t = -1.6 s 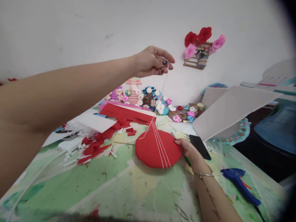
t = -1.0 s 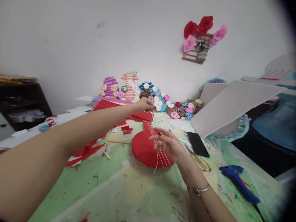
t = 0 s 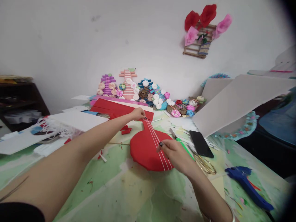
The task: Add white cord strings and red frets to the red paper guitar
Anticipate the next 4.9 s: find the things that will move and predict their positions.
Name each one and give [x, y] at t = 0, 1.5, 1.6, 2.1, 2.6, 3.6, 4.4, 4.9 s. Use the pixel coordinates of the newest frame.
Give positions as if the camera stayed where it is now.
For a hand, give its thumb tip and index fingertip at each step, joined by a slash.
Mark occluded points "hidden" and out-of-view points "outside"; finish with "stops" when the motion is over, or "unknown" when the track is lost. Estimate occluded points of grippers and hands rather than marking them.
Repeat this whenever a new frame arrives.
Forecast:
red paper guitar: [150, 147] [155, 148] [155, 147] [151, 130] hidden hidden hidden hidden
white cord piece: [153, 134] [153, 146] [154, 145] [152, 126] [141, 118] [142, 127] [142, 127] [142, 129]
left hand: [145, 118]/[144, 119] [150, 115]/[145, 115] [151, 111]/[146, 111] [147, 76]/[144, 76] [139, 45]/[135, 42] [141, 59]/[137, 57] [141, 60]/[136, 58] [142, 61]/[138, 60]
right hand: [162, 146]/[159, 153] [161, 178]/[162, 195] [161, 179]/[161, 194] [158, 176]/[154, 191] [142, 174]/[141, 171] [144, 189]/[138, 185] [144, 187]/[139, 186] [144, 188]/[138, 188]

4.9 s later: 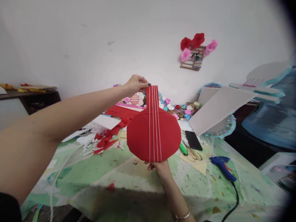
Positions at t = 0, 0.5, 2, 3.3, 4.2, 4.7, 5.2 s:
red paper guitar: [154, 131] [154, 133] [155, 134] [148, 125] [143, 138] stops
white cord piece: [149, 125] [150, 127] [151, 129] [146, 121] [146, 135] stops
left hand: [150, 85]/[147, 85] [151, 85]/[149, 85] [154, 90]/[154, 91] [153, 88]/[153, 89] [155, 101]/[155, 90] [155, 102]/[155, 91] [152, 103]/[158, 106]
right hand: [150, 162]/[147, 162] [151, 163]/[147, 163] [151, 163]/[148, 163] [161, 157]/[161, 157] [153, 117]/[164, 96] [155, 118]/[165, 98] [156, 119]/[165, 100]

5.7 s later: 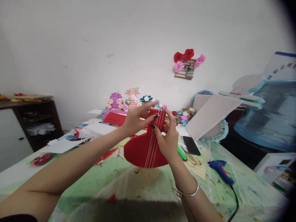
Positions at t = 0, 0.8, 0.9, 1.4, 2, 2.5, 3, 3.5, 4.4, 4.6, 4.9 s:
red paper guitar: [146, 147] [160, 134] [158, 138] [162, 145] [158, 139] [159, 139] [145, 135] stops
white cord piece: [150, 143] [155, 150] [157, 150] [164, 159] [160, 155] [159, 148] [145, 140] [143, 140] [144, 137] stops
blue hot glue gun: [220, 170] [218, 167] [218, 167] [189, 155] stops
left hand: [155, 116]/[159, 104] [158, 128]/[163, 124] [158, 131]/[163, 128] [165, 147]/[169, 145] [163, 140]/[164, 140] [162, 131]/[163, 132] [148, 115]/[150, 114] [149, 116]/[149, 114] [150, 118]/[150, 114] stops
right hand: [158, 127]/[166, 109] [217, 174]/[223, 177] [217, 171]/[222, 174] [175, 156]/[174, 151] [171, 141]/[165, 142] [167, 127]/[162, 129] [148, 113]/[146, 111] [148, 109]/[147, 110] [151, 107]/[148, 108] stops

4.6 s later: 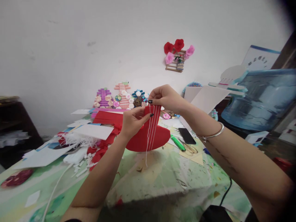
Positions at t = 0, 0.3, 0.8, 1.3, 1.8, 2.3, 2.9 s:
left hand: [152, 115]/[151, 111] [153, 116]/[152, 112] [153, 116]/[153, 111] [153, 117]/[152, 112] [154, 121]/[153, 107] [155, 122]/[156, 111] [157, 122]/[157, 114]
right hand: [152, 103]/[149, 103] [153, 104]/[151, 104] [154, 104]/[151, 104] [153, 105]/[151, 104] [155, 113]/[154, 112] [154, 113]/[152, 114] [165, 110]/[165, 110]

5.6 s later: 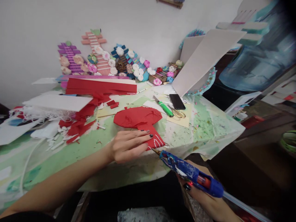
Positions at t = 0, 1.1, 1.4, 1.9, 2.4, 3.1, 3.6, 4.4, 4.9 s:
white cord piece: [154, 142] [156, 146] [156, 147] [154, 152] stops
blue hot glue gun: [191, 173] [191, 174] [191, 171] [187, 166] [190, 167] [196, 170] [190, 169] [187, 166] [189, 169]
right hand: [185, 183]/[186, 185] [185, 183]/[188, 190] [190, 187]/[184, 171] [188, 181]/[182, 180] [191, 182]/[186, 176] [196, 186]/[189, 176] [191, 184]/[185, 171] [186, 177]/[186, 182] [190, 185]/[185, 179]

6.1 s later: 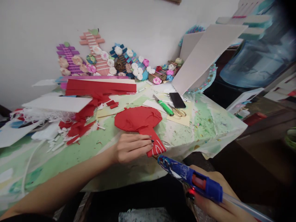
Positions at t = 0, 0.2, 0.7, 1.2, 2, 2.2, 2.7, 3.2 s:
blue hot glue gun: [190, 176] [191, 176] [193, 178] [194, 179] [192, 172] [191, 171] [184, 165] [205, 154]
right hand: [190, 191]/[187, 191] [191, 190]/[192, 194] [190, 189]/[193, 195] [189, 189]/[192, 194] [190, 184]/[189, 189] [190, 184]/[191, 190] [184, 178]/[182, 182] [199, 167]/[192, 162]

